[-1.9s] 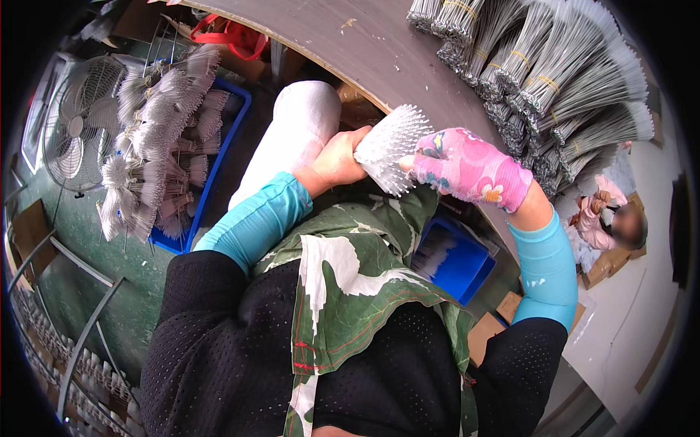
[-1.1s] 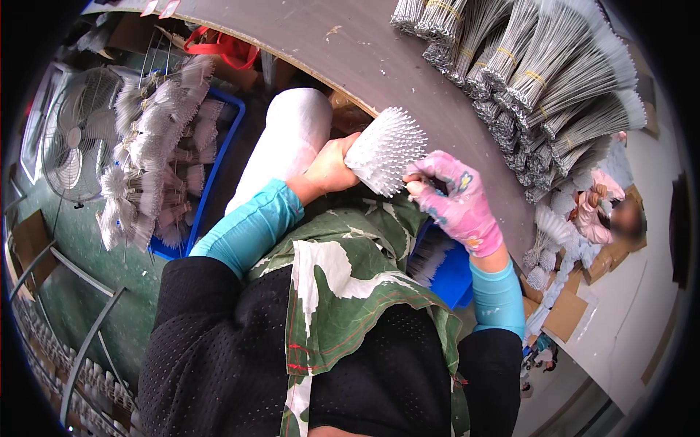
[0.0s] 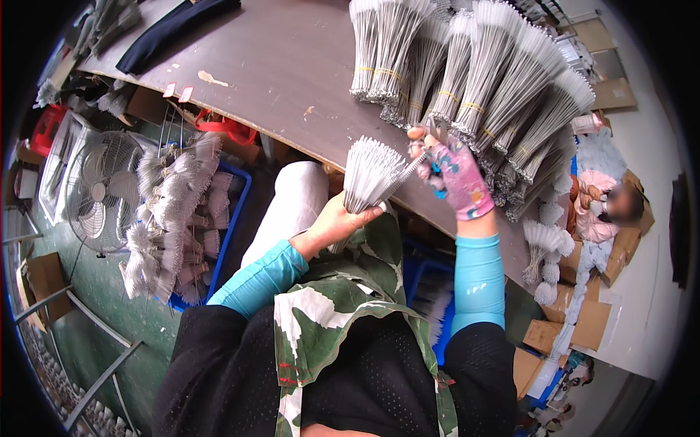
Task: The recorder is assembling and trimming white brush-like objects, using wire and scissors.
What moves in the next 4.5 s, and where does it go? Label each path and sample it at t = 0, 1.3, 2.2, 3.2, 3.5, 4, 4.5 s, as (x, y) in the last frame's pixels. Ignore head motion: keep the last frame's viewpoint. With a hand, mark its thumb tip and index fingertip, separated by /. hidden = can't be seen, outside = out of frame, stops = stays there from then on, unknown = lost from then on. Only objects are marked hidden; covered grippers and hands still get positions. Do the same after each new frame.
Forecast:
single white wire brush: hidden hidden hidden (415, 158) (431, 166) (425, 160) (399, 204)
small blue-handled scissors: (436, 147) hidden hidden (428, 170) (454, 161) (420, 198) (377, 242)
left hand: (379, 213)/(375, 196) (358, 241)/(357, 238) (362, 193)/(363, 210) (358, 222)/(348, 224) (360, 224)/(350, 227) (354, 221)/(349, 228) (352, 236)/(343, 218)
right hand: (430, 137)/(415, 140) (411, 150)/(413, 157) (378, 143)/(384, 148) (432, 135)/(426, 139) (484, 128)/(480, 132) (390, 186)/(384, 186) (381, 225)/(368, 225)

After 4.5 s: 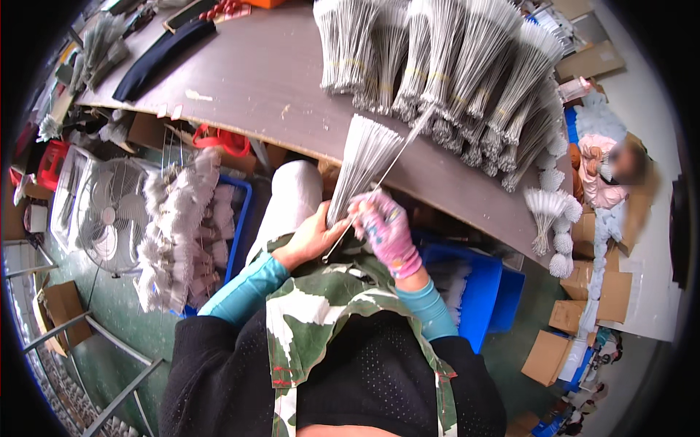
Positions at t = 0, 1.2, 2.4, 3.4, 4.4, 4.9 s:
single white wire brush: (381, 181) (319, 148) (342, 128) (346, 135) (327, 140) (319, 146)
small red-and-white sticker label: (176, 111) (176, 111) (300, 184) (305, 196) (300, 207) (297, 212)
left hand: (346, 224)/(337, 210) (155, 128)/(161, 132) (303, 190)/(311, 178) (301, 197)/(306, 193) (282, 199)/(291, 201) (282, 204)/(290, 201)
right hand: (365, 203)/(354, 206) (294, 197)/(292, 192) (322, 146)/(319, 147) (319, 165)/(320, 166) (311, 173)/(309, 173) (306, 177)/(305, 176)

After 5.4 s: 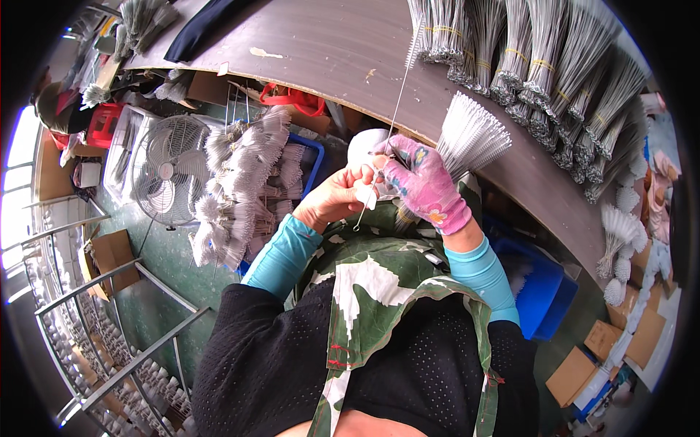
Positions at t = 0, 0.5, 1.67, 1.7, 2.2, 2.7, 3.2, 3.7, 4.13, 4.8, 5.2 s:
bundle of white wire brushes: (464, 144) (464, 144) (464, 144) (464, 144) (464, 144) (464, 144) (464, 144) (464, 144) (464, 144) (464, 144) (438, 159)
single white wire brush: (394, 118) (389, 119) (415, 109) (409, 110) (403, 103) (398, 102) (330, 50) (325, 25) (322, 13) (370, 19) (370, 19)
small red-and-white sticker label: (366, 194) (371, 202) (385, 195) (384, 191) (394, 168) (392, 173) (335, 112) hidden hidden outside outside
left hand: (361, 195)/(366, 180) (366, 200)/(376, 190) (381, 193)/(388, 197) (382, 190)/(389, 193) (388, 169)/(396, 159) (392, 182)/(393, 163) (341, 122)/(339, 111) (260, 26)/(260, 26) (277, 13)/(280, 9) (392, 196)/(396, 169) (437, 185)/(430, 152)
right hand: (382, 159)/(379, 154) (379, 168)/(380, 158) (394, 162)/(388, 161) (397, 159)/(390, 159) (405, 156)/(403, 163) (403, 166)/(400, 169) (449, 185)/(435, 180) (468, 203)/(465, 200) (453, 210)/(451, 208) (457, 196)/(455, 187) (437, 199)/(436, 185)

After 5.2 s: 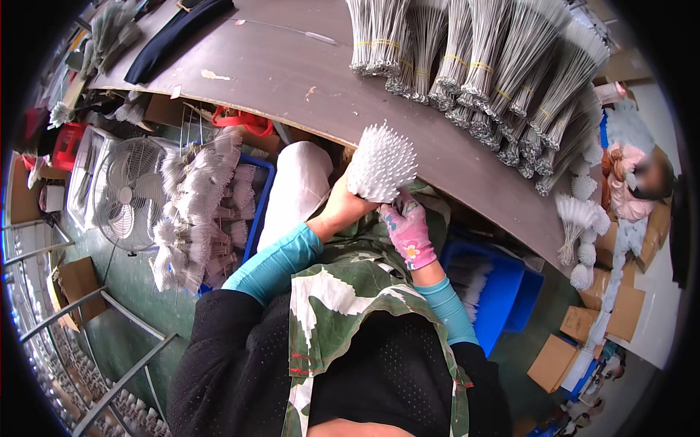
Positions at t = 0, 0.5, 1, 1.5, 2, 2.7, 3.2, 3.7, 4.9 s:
bundle of white wire brushes: (380, 167) (365, 180) (364, 181) (355, 173) (367, 168) (367, 172) (370, 188) (383, 204) (377, 158)
small blue-handled scissors: hidden hidden (427, 193) (413, 181) (418, 183) (424, 185) (411, 147) (435, 169) (597, 223)
left hand: (382, 194)/(374, 162) (374, 198)/(375, 173) (368, 196)/(375, 176) (364, 216)/(376, 185) (377, 211)/(376, 177) (372, 205)/(378, 173) (366, 227)/(385, 188) (369, 251)/(394, 215) (386, 200)/(386, 168)
right hand: (383, 207)/(381, 194) (403, 213)/(399, 195) (414, 198)/(407, 183) (389, 196)/(392, 166) (363, 193)/(399, 159) (419, 183)/(413, 171) (397, 156)/(389, 151) (408, 191)/(405, 180) (638, 222)/(636, 214)

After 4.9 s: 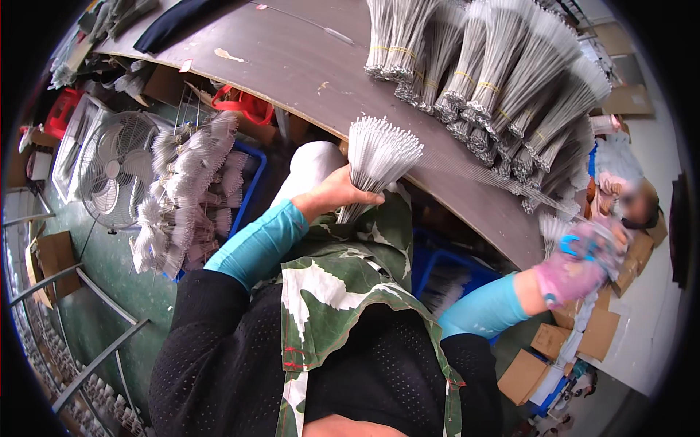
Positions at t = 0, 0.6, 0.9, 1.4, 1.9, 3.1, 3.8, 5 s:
single white wire brush: (514, 188) (392, 203) (392, 221) (391, 223) (391, 223) (382, 234) hidden (257, 12)
small blue-handled scissors: (580, 243) (409, 235) (401, 249) (398, 246) (398, 244) (403, 255) (391, 254) (408, 227)
left hand: (381, 204)/(382, 172) (389, 206)/(400, 218) (386, 221)/(396, 226) (380, 223)/(390, 220) (379, 225)/(386, 221) (375, 232)/(382, 236) unknown
right hand: (619, 244)/(617, 236) (407, 216)/(401, 204) (404, 239)/(389, 247) (399, 236)/(381, 244) (399, 235)/(382, 242) (410, 236)/(383, 257) (399, 251)/(387, 259) (403, 217)/(397, 218)

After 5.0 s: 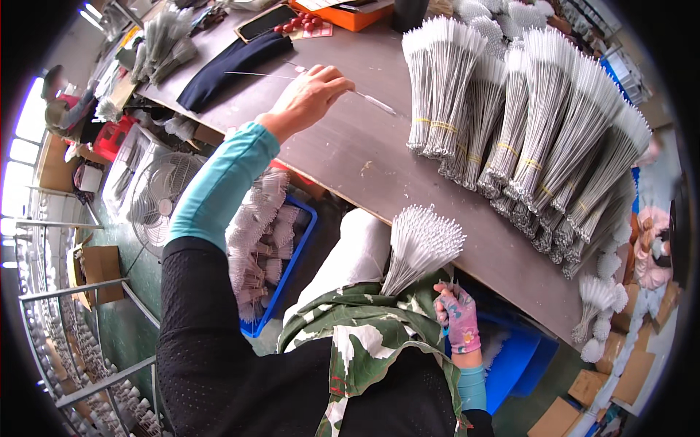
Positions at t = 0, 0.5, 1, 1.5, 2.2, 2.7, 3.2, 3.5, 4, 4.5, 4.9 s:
bundle of white wire brushes: (418, 249) (418, 249) (406, 236) (401, 237) (398, 244) (403, 247) (403, 249) (404, 249) (420, 261) (391, 338) (391, 338)
single white wire brush: (293, 79) (333, 86) (333, 86) (333, 86) hidden hidden hidden hidden hidden hidden hidden
small blue-handled scissors: (447, 297) (454, 283) (431, 277) (468, 246) (447, 250) (441, 245) (442, 240) (446, 238) (482, 244) (471, 302) (458, 317)
left hand: (340, 88)/(349, 85) (353, 198)/(354, 210) (416, 267)/(395, 237) (407, 259)/(409, 242) (403, 246)/(410, 232) (404, 264)/(409, 245) (402, 265)/(406, 250) (403, 264)/(407, 247) (418, 281)/(428, 259) (428, 301)/(437, 308) (434, 313)/(448, 308)
right hand: (443, 288)/(438, 287) (453, 273)/(446, 265) (416, 271)/(421, 259) (452, 241)/(450, 232) (455, 231)/(439, 250) (443, 236)/(449, 253) (443, 235)/(459, 247) (446, 240)/(454, 247) (459, 246)/(458, 240) (450, 299)/(451, 297) (472, 315)/(456, 320)

